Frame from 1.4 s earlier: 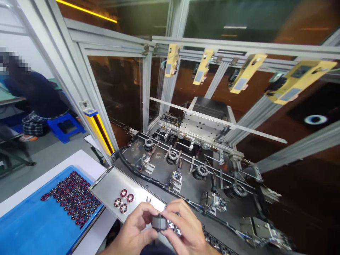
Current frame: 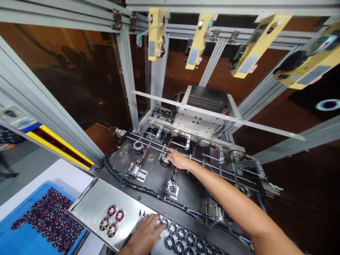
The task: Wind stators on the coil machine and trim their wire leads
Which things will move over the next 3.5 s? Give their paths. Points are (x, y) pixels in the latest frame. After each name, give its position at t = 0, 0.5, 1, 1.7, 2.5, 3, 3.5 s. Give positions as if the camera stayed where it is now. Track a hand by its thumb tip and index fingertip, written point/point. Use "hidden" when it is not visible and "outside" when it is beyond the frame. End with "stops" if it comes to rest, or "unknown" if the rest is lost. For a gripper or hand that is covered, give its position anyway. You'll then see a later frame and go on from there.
bare black stator core: (164, 222) (161, 224) (150, 218) outside (206, 177) (201, 174) (201, 174)
left hand: (159, 238)/(165, 225) (161, 238)/(162, 225) (150, 223)/(153, 217) outside/(146, 254) unknown
right hand: (164, 159)/(163, 155) (163, 159)/(163, 156) (168, 168)/(164, 160) outside (204, 180)/(202, 181) (200, 176)/(197, 170) (201, 176)/(198, 171)

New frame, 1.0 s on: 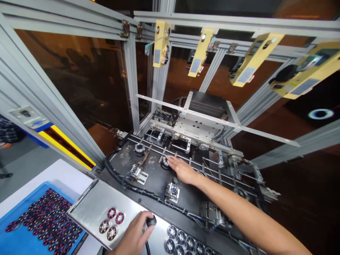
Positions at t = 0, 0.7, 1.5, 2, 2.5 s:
bare black stator core: (151, 221) outside (206, 180) (201, 177) (200, 177)
left hand: (150, 226)/(154, 219) outside/(150, 254) unknown
right hand: (169, 170)/(165, 163) outside (204, 183)/(202, 184) (200, 179)/(196, 173) (200, 180)/(197, 174)

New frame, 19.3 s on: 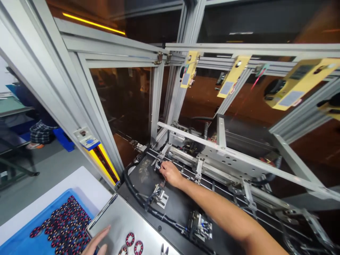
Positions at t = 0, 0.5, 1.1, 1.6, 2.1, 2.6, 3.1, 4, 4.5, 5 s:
right hand: (158, 173)/(159, 170) (163, 158)/(165, 158) (164, 161)/(165, 162) (196, 197)/(195, 192) (194, 186)/(195, 183) (193, 180)/(194, 181) (214, 195)/(214, 196) (240, 210)/(239, 208) (240, 198)/(241, 196) (246, 214)/(246, 213)

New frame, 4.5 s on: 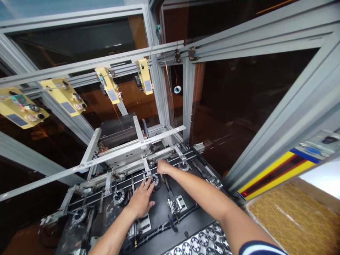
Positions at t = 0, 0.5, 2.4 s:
left hand: (150, 203)/(156, 182) (152, 206)/(156, 184) (186, 186)/(189, 171)
right hand: (151, 166)/(153, 164) (154, 175)/(156, 173) (188, 159)/(190, 158)

